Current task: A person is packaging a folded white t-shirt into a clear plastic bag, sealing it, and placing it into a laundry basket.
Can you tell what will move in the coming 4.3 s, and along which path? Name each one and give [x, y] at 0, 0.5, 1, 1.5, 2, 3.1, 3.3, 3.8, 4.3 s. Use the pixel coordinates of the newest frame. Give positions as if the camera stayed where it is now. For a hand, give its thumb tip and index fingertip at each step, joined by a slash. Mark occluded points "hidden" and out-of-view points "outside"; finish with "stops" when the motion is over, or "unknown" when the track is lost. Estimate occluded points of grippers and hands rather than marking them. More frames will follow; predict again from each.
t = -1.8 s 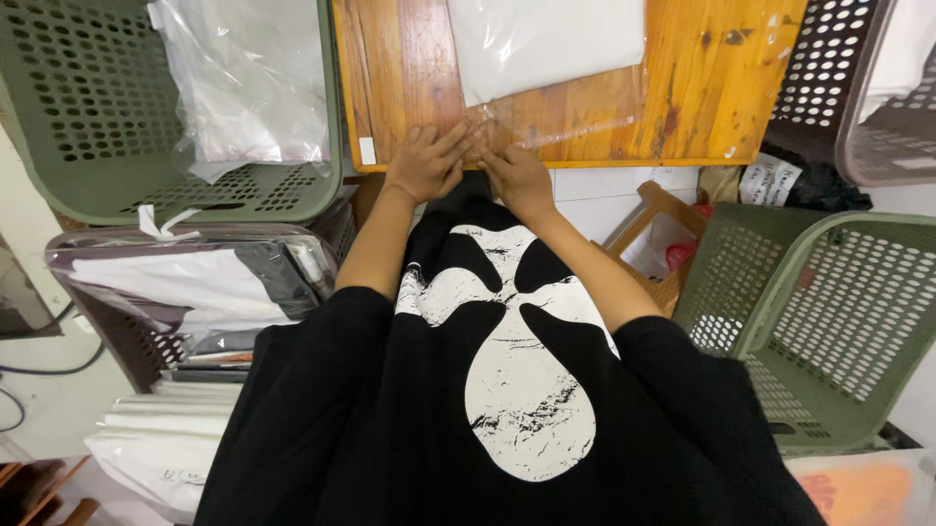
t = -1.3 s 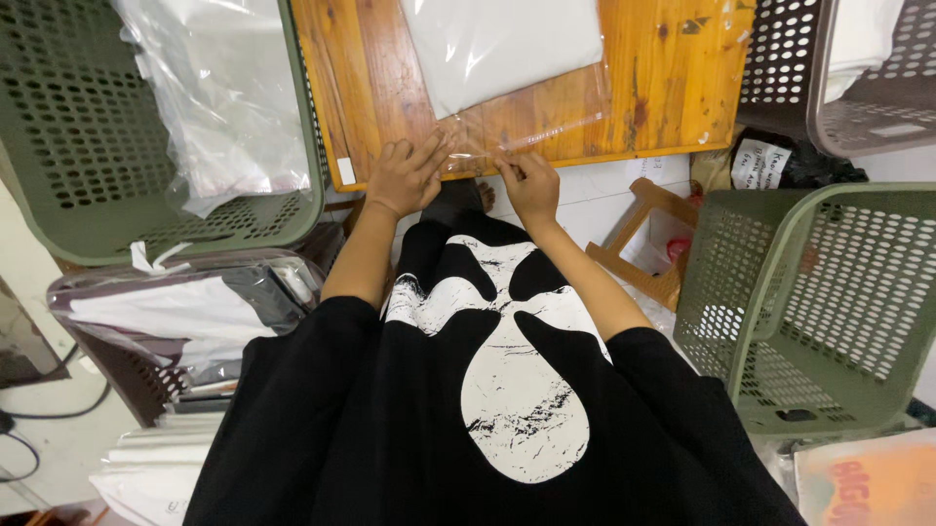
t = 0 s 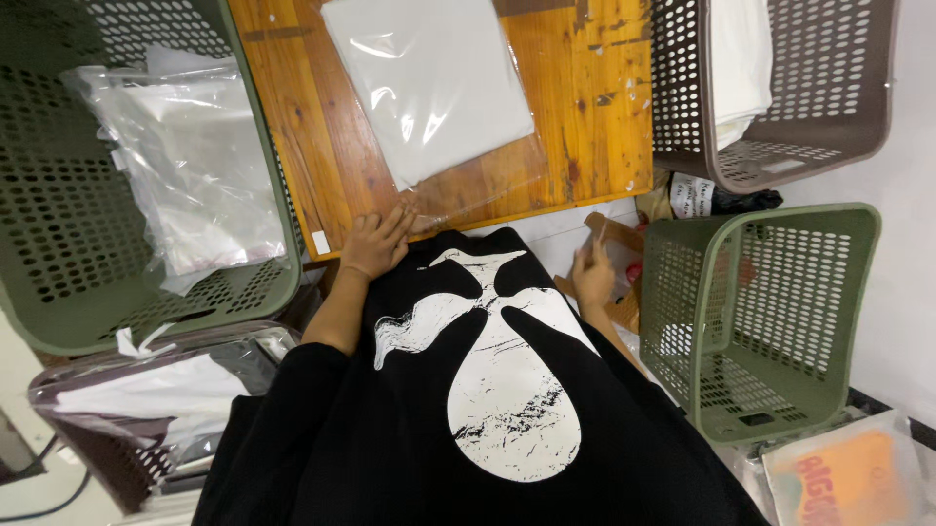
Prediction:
left hand: [405, 237]/[416, 213] [386, 192]/[383, 192] [393, 203]/[391, 200] [390, 200]/[382, 193] [387, 196]/[386, 184] [375, 189]/[374, 183] [396, 206]/[394, 188] [391, 185]/[387, 183] [381, 181]/[377, 181]
right hand: [579, 254]/[594, 238] [542, 139]/[547, 151] [537, 140]/[535, 139] [536, 134]/[536, 124] [536, 143]/[527, 140] [528, 133]/[528, 131] [528, 135]/[529, 131] [538, 121]/[536, 119] [539, 147]/[529, 127]

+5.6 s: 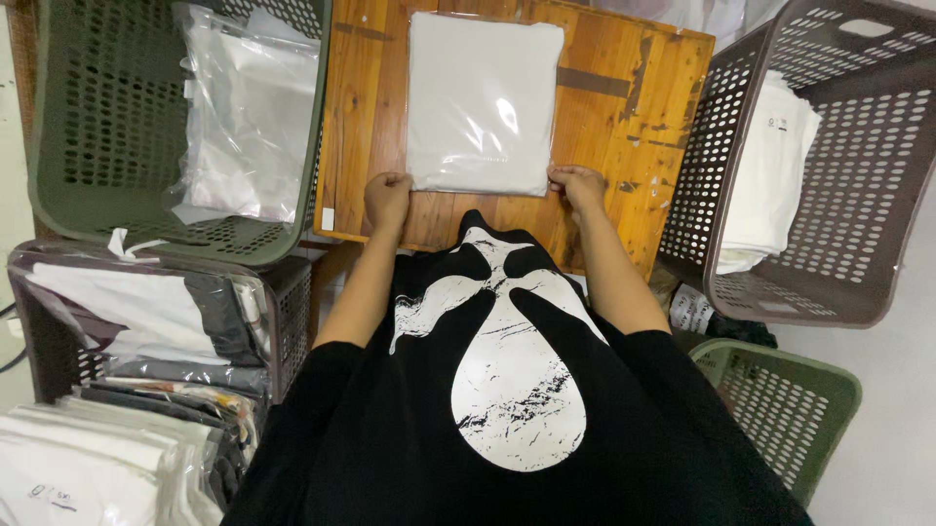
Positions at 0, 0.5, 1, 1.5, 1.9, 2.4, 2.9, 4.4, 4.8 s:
white t-shirt in clear plastic bag: [483, 105] [481, 104] [483, 105] [481, 120] [496, 132] [524, 160] [507, 175] [509, 163] [508, 161]
left hand: [411, 176]/[403, 175] [404, 158]/[402, 159] [409, 159]/[398, 158] [403, 156]/[398, 157] [472, 178]/[469, 176] [445, 162]/[423, 130] [444, 191]/[421, 169] [493, 173]/[493, 131] [493, 173]/[493, 131]
right hand: [548, 170]/[552, 169] [549, 167]/[552, 166] [548, 173]/[549, 169] [553, 172]/[550, 173] [495, 234]/[510, 165] [610, 151]/[629, 125] [562, 173]/[600, 144] [532, 166]/[537, 135] [534, 167]/[538, 135]

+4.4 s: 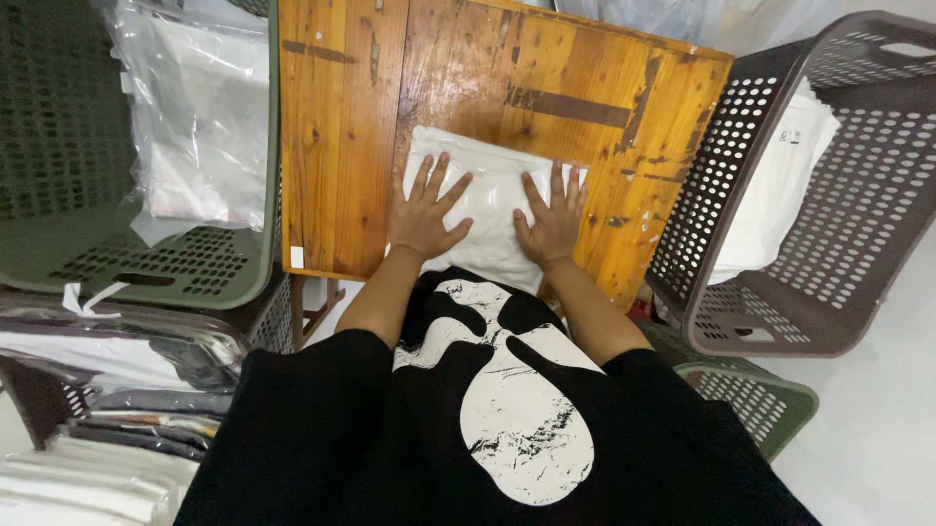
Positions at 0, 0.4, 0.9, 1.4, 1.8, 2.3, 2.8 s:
white t-shirt in clear plastic bag: [490, 205] [489, 202] [485, 216] [476, 223] [474, 222] [476, 224] [486, 205]
left hand: [472, 220]/[472, 176] [471, 219]/[472, 176] [453, 228]/[453, 180] [456, 181]/[462, 143] [434, 227]/[441, 191] [423, 261]/[420, 223] [399, 196]/[397, 196]
right hand: [515, 211]/[521, 176] [516, 212]/[522, 176] [514, 224]/[547, 184] [477, 214]/[495, 175] [486, 230]/[508, 190] [479, 264]/[504, 235] [553, 228]/[558, 226]

